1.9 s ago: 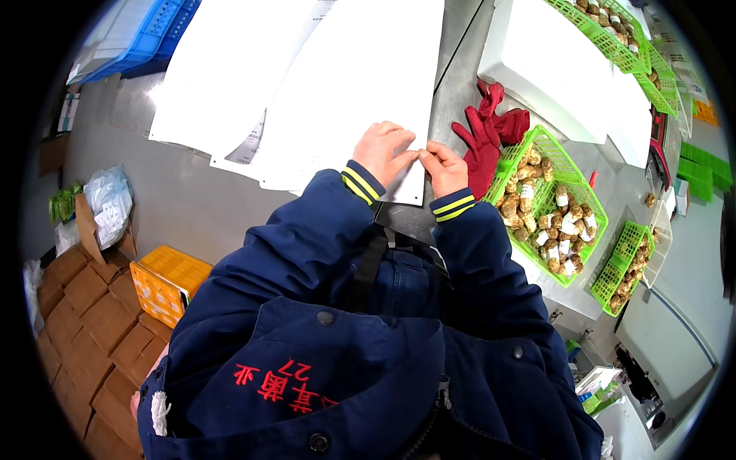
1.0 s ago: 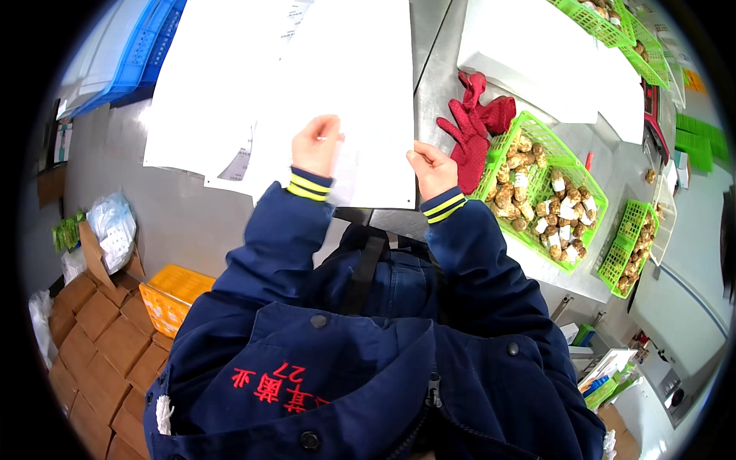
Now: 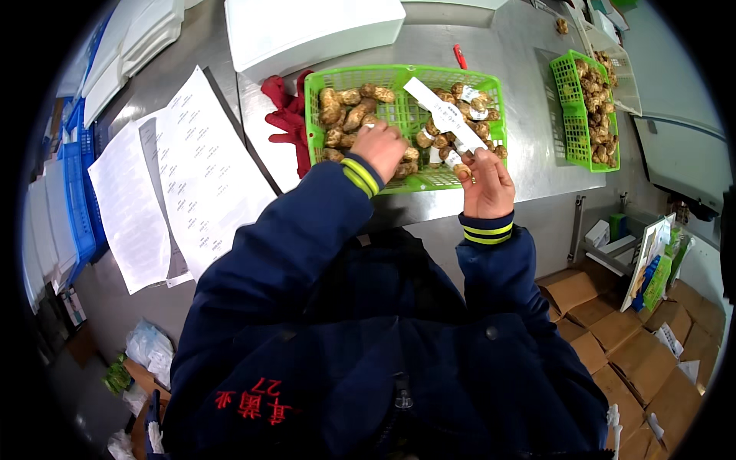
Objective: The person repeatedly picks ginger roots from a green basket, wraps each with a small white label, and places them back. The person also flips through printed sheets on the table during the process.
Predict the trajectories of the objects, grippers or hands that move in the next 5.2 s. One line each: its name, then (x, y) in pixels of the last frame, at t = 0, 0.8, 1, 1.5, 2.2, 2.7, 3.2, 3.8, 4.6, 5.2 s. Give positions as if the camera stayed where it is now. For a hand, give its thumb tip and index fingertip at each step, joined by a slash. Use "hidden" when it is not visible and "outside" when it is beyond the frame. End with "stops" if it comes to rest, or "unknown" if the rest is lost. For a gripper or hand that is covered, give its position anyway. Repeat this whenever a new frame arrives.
white label strip: (446, 116) (392, 128) (365, 136) (355, 138) (371, 158) (382, 178) (376, 136) (387, 134) (365, 143) (470, 131)
brown ginger-like root: (374, 129) (367, 144) (359, 131) (353, 129) (375, 146) (396, 169) (384, 129) (390, 127) (364, 140) (469, 130)
left hand: (395, 156)/(402, 146) (362, 142)/(362, 129) (352, 148)/(352, 126) (338, 144)/(342, 127) (351, 150)/(372, 136) (368, 165)/(386, 146) (369, 135)/(357, 106) (374, 133)/(362, 110) (373, 146)/(363, 108) (337, 128)/(351, 123)
right hand: (481, 155)/(477, 149) (444, 151)/(438, 147) (416, 155)/(411, 155) (404, 155)/(400, 153) (396, 157)/(397, 151) (397, 175)/(399, 135) (387, 162)/(396, 142) (383, 159)/(399, 133) (387, 175)/(393, 148) (484, 143)/(479, 141)

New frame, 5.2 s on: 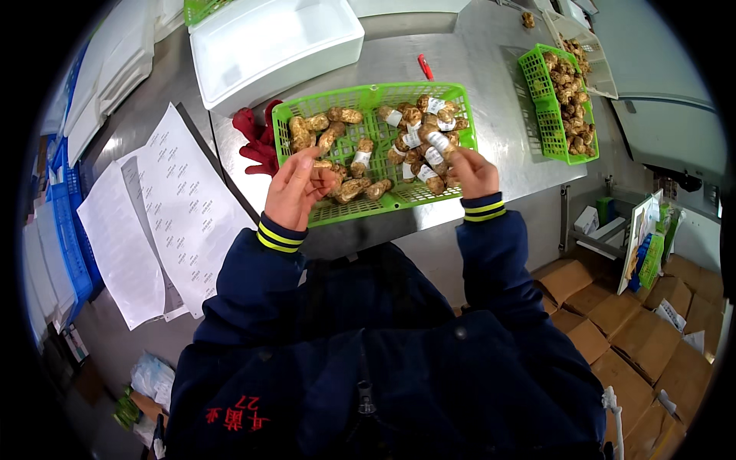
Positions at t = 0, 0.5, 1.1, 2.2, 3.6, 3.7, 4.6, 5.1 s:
printed label backing sheet: (187, 207) (187, 207) (182, 214) (173, 227) (191, 213) stops
white label strip: (438, 143) (402, 128) stops
brown ginger-like root: (437, 141) (400, 125) stops
white label strip: hidden hidden hidden (214, 246) (337, 137) (361, 128) (366, 140) (344, 163)
brown ginger-like root: hidden hidden hidden hidden hidden hidden (368, 171) (325, 187)
left hand: (304, 159)/(319, 152) (271, 218)/(279, 207) (230, 256)/(230, 249) (217, 239)/(211, 233) (335, 204)/(338, 187) (345, 199)/(349, 183) (366, 193)/(368, 160) (315, 198)/(324, 179)
right hand: (453, 154)/(449, 151) (412, 150)/(416, 133) (241, 201)/(251, 182) (226, 233)/(226, 229) (370, 179)/(365, 178) (390, 173)/(385, 171) (413, 177)/(403, 171) (389, 178)/(384, 176)

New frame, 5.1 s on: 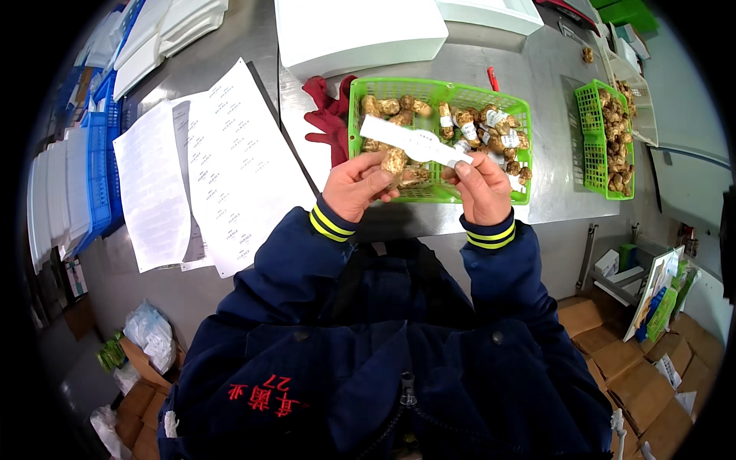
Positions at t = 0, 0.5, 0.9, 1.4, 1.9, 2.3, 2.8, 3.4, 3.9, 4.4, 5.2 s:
white label strip: (420, 145) (398, 162) (404, 160) (403, 166) (405, 181) (413, 192) (420, 146) (418, 143) (422, 144) (419, 169) (458, 134)
brown ginger-like root: (393, 164) (392, 154) (399, 152) (411, 162) (411, 175) (420, 186) (426, 138) (421, 141) (423, 141) (416, 168) (457, 132)
left hand: (383, 171)/(391, 158) (385, 174)/(390, 169) (390, 170)/(395, 165) (389, 166)/(410, 167) (387, 169)/(420, 168) (400, 188)/(433, 172) (413, 151)/(413, 140) (400, 139)/(404, 133) (404, 143)/(403, 128) (407, 171)/(417, 130) (353, 188)/(358, 175)
right hand: (459, 168)/(455, 165) (439, 178)/(441, 177) (441, 181)/(443, 180) (430, 177)/(433, 178) (419, 188)/(430, 142) (421, 197)/(401, 137) (416, 169)/(440, 148) (416, 165)/(432, 148) (423, 168)/(430, 150) (445, 179)/(404, 177) (473, 145)/(481, 136)

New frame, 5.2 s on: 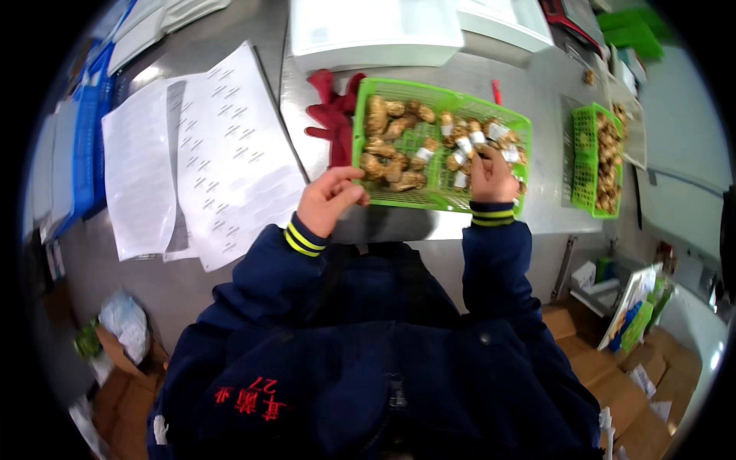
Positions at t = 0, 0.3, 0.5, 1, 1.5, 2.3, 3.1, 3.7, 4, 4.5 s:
white label strip: hidden hidden hidden hidden (247, 178) (274, 142) (505, 154) (483, 144) (478, 140) (487, 113)
left hand: (356, 188)/(362, 176) (324, 235)/(329, 224) (277, 233)/(279, 225) (257, 173)/(251, 160) (259, 172)/(259, 159) (280, 178)/(275, 168) (411, 176)/(417, 172) (402, 178)/(411, 165) (411, 179)/(418, 171) (430, 170)/(443, 156)
right hand: (477, 158)/(485, 149) (335, 207)/(343, 212) (308, 192)/(315, 161) (285, 157)/(283, 154) (276, 172)/(275, 165) (294, 178)/(294, 170) (522, 193)/(518, 190) (505, 183)/(499, 180) (499, 181)/(494, 179) (473, 174)/(485, 152)

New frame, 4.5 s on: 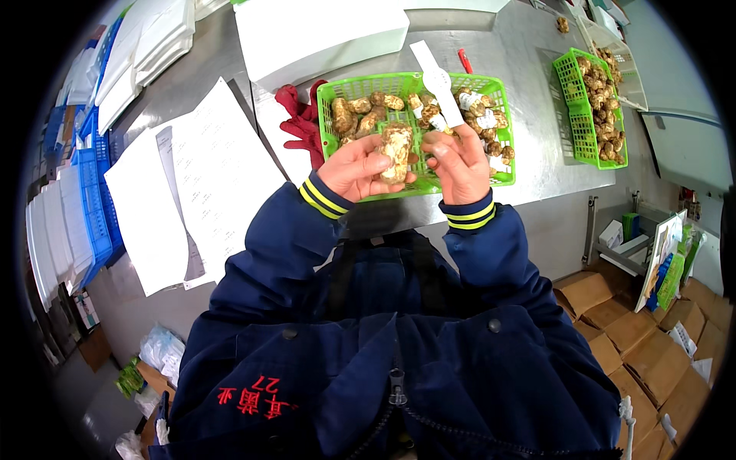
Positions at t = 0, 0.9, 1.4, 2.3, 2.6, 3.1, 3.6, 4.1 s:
white label strip: (437, 83) (398, 100) (379, 129) (372, 135) (373, 145) (375, 154) (368, 164) (373, 140)
thick brown ginger-like root: (396, 153) (371, 133) (369, 123) (377, 115) (382, 134) (371, 140) (369, 150) (381, 129)
left hand: (386, 155)/(405, 139) (372, 152)/(361, 120) (372, 147)/(367, 123) (360, 142)/(369, 127) (355, 146)/(377, 130) (348, 148)/(379, 134) (344, 159)/(384, 147) (366, 148)/(378, 130)
right hand: (437, 148)/(449, 122) (440, 142)/(436, 128) (428, 155)/(421, 150) (416, 149)/(414, 146) (407, 149)/(407, 148) (379, 164)/(392, 156) (388, 162)/(394, 148) (400, 152)/(405, 140)

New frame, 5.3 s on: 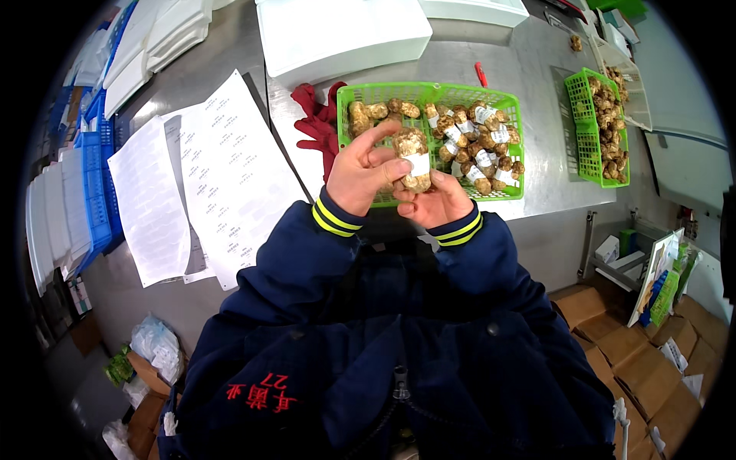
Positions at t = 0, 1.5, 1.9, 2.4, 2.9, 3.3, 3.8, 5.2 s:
printed label backing sheet: (236, 175) (236, 175) (226, 184) (217, 201) (220, 198) (228, 182) stops
white label strip: hidden hidden hidden hidden (242, 203) (205, 238) (254, 172) (434, 110)
left hand: (404, 160)/(400, 129) (282, 240)/(287, 233) (257, 216)/(260, 208) (259, 198)/(247, 188) (248, 198)/(246, 190) (194, 213)/(192, 206) (267, 196)/(261, 185) (394, 173)/(389, 150)
right hand: (438, 170)/(404, 164) (297, 185)/(312, 155) (279, 159)/(291, 145) (266, 188)/(263, 191) (270, 188)/(268, 192) (280, 173)/(285, 152) (276, 195)/(276, 187) (483, 155)/(482, 160)

